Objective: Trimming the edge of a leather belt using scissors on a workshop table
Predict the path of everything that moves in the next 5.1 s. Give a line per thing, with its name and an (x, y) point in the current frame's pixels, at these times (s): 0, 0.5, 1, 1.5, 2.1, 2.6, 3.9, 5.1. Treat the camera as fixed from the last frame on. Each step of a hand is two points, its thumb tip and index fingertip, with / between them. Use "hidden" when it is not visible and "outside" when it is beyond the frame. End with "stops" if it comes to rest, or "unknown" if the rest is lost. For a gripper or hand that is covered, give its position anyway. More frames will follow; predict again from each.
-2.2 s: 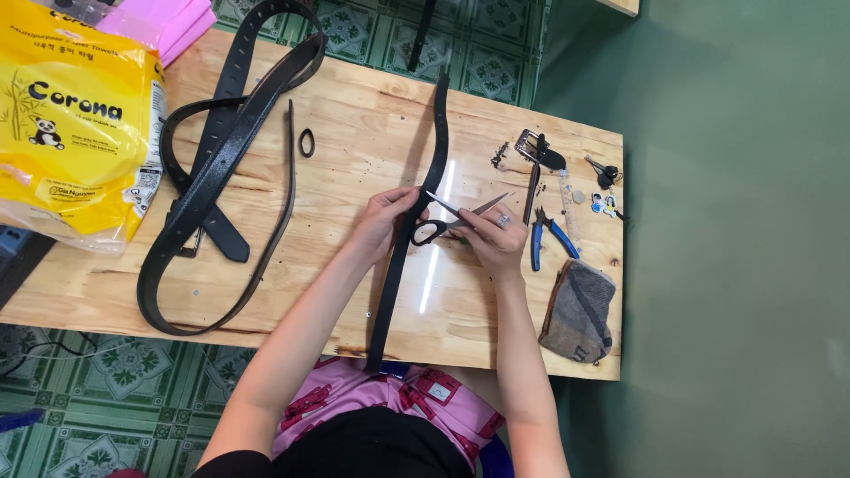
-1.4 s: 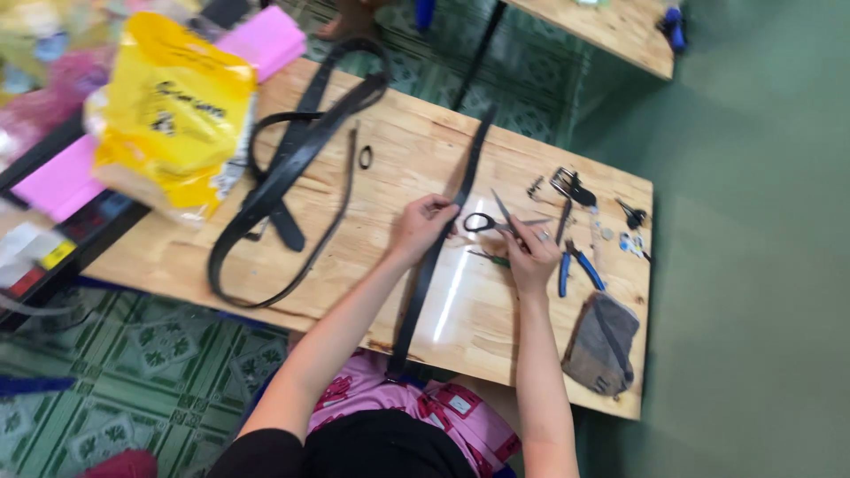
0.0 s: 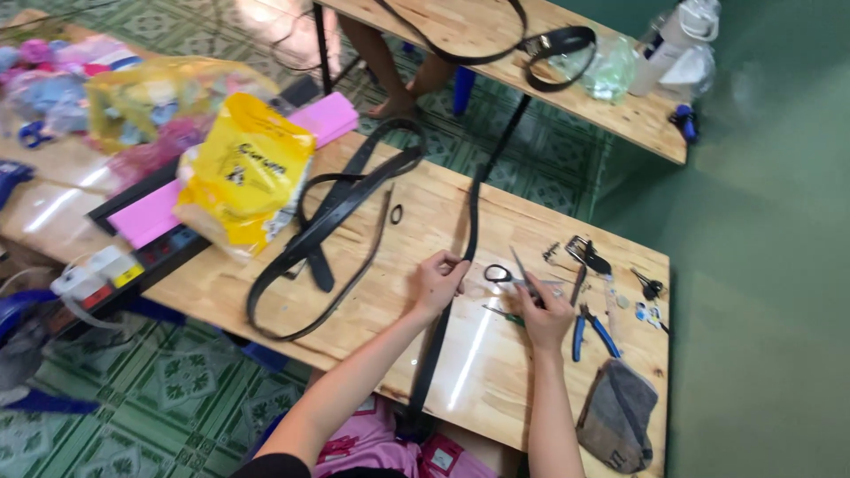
black-handled scissors: (527, 281) (524, 282) (520, 284) (524, 284) (525, 287) (520, 288) (510, 288) (501, 295)
right hand: (517, 286)/(528, 275) (514, 287)/(525, 275) (514, 290)/(522, 280) (516, 290)/(526, 278) (515, 289)/(527, 278) (512, 291)/(522, 284) (504, 290)/(513, 286) (494, 297)/(502, 293)

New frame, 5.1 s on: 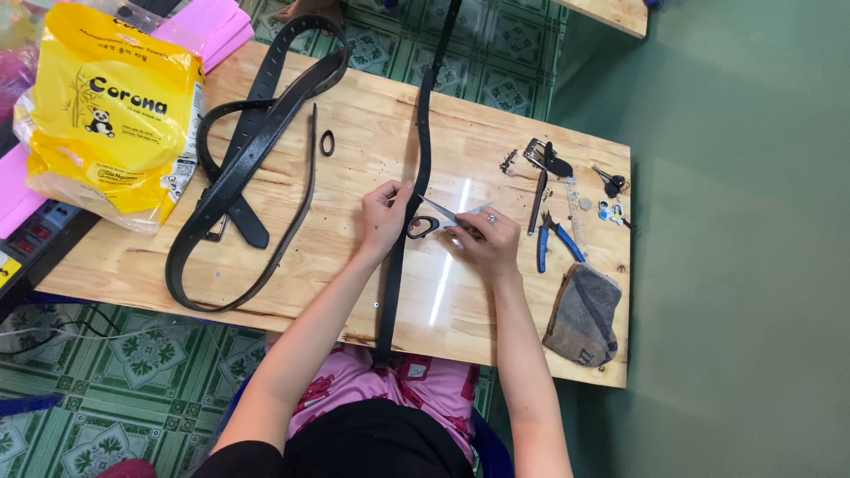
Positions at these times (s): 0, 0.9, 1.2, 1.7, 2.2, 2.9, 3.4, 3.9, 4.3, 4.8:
black leather belt strap: (404, 228) (402, 227) (404, 228) (401, 233) (397, 232) (402, 235) (410, 230) (419, 238) (421, 239) (409, 235)
black-handled scissors: (457, 220) (489, 203) (472, 211) (463, 212) (458, 210) (465, 207) (475, 198) (482, 200) (467, 185) (484, 190)
left hand: (408, 182)/(413, 193) (411, 186)/(417, 195) (415, 191)/(415, 194) (413, 193)/(415, 192) (412, 192)/(417, 195) (431, 205)/(427, 201) (440, 217)/(436, 201) (450, 227)/(448, 217) (451, 225)/(448, 214) (430, 205)/(434, 204)
right hand: (449, 224)/(458, 217) (484, 202)/(491, 200) (462, 212)/(473, 207) (455, 215)/(465, 207) (453, 216)/(463, 209) (458, 212)/(469, 203) (467, 202)/(492, 217) (473, 201)/(485, 199) (466, 207)/(473, 190) (480, 203)/(495, 195)

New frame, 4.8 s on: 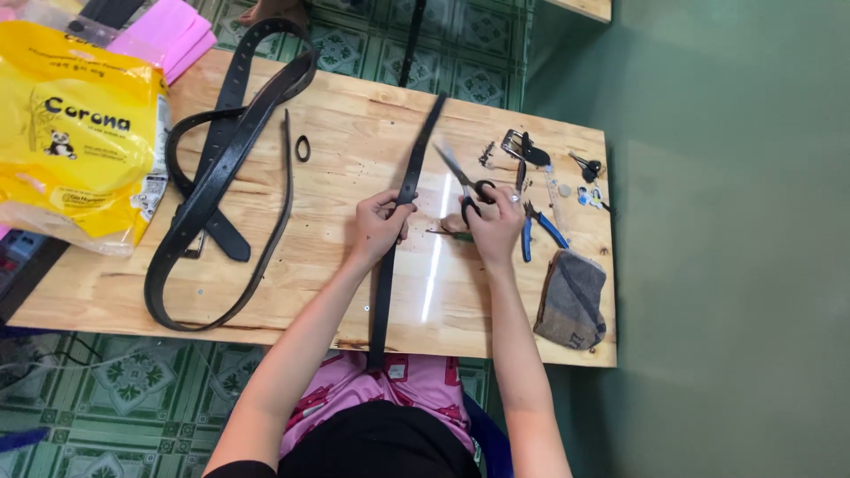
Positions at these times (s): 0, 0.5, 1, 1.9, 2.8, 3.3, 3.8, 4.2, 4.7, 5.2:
black leather belt strap: (394, 235) (374, 222) (375, 221) (367, 218) (366, 221) (369, 221) (369, 219) (372, 220) (376, 222) (380, 221)
black-handled scissors: (466, 183) (438, 198) (438, 198) (426, 200) (428, 198) (427, 195) (431, 197) (432, 197) (450, 181) (473, 179)
left hand: (413, 203)/(417, 201) (381, 177)/(384, 176) (383, 176)/(386, 177) (368, 170)/(372, 171) (372, 171)/(375, 167) (376, 172)/(380, 167) (374, 172)/(379, 167) (381, 174)/(385, 169) (381, 176)/(384, 173) (401, 209)/(396, 179)
right hand: (463, 197)/(477, 188) (459, 216)/(465, 200) (458, 214)/(465, 202) (441, 217)/(444, 211) (442, 216)/(449, 201) (443, 212)/(450, 201) (447, 212)/(454, 203) (447, 214)/(455, 201) (458, 208)/(467, 199) (480, 202)/(498, 197)

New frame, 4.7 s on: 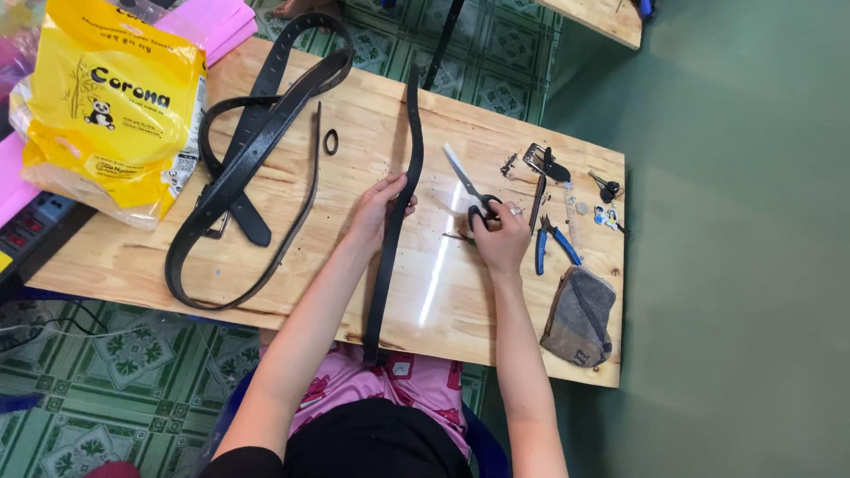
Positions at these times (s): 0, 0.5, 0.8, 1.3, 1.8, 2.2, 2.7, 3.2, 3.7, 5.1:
black leather belt strap: (396, 222) (399, 222) (400, 222) (396, 233) (395, 232) (395, 230) (402, 224) (399, 228) (412, 231) (404, 228)
black-handled scissors: (471, 190) (494, 190) (488, 197) (487, 192) (485, 191) (485, 195) (486, 194) (485, 193) (503, 190) (480, 195)
left hand: (406, 177)/(408, 175) (421, 212)/(420, 182) (418, 196)/(419, 188) (443, 214)/(425, 223) (426, 203)/(420, 207) (409, 207)/(410, 172) (411, 214)/(402, 176) (406, 212)/(411, 179) (433, 201)/(421, 171) (421, 192)/(420, 174)
right hand: (477, 216)/(486, 209) (498, 213)/(517, 210) (497, 214)/(504, 211) (493, 212)/(501, 207) (495, 215)/(501, 208) (495, 212)/(503, 203) (490, 212)/(507, 194) (490, 213)/(506, 195) (501, 205)/(517, 200) (490, 213)/(499, 207)

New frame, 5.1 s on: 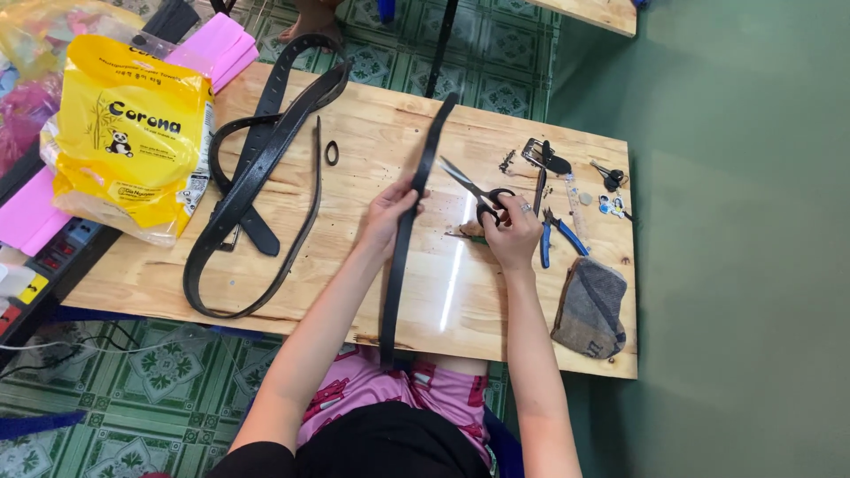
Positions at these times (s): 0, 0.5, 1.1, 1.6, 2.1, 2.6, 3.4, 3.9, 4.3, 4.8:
black-handled scissors: (477, 193) (456, 203) (461, 202) (464, 198) (458, 201) (455, 202) (459, 198) (469, 191) stops
left hand: (419, 194)/(417, 176) (405, 183)/(403, 169) (410, 185)/(407, 169) (408, 184)/(405, 169) (408, 185)/(405, 169) (404, 183)/(400, 167) (407, 184)/(404, 169) (403, 189)/(400, 176) (402, 187)/(400, 176) (396, 191)/(396, 178)
right hand: (489, 210)/(496, 202) (471, 220)/(480, 210) (478, 215)/(482, 209) (483, 214)/(486, 204) (478, 215)/(482, 207) (468, 218)/(476, 213) (475, 215)/(480, 209) (482, 212)/(488, 204) stops

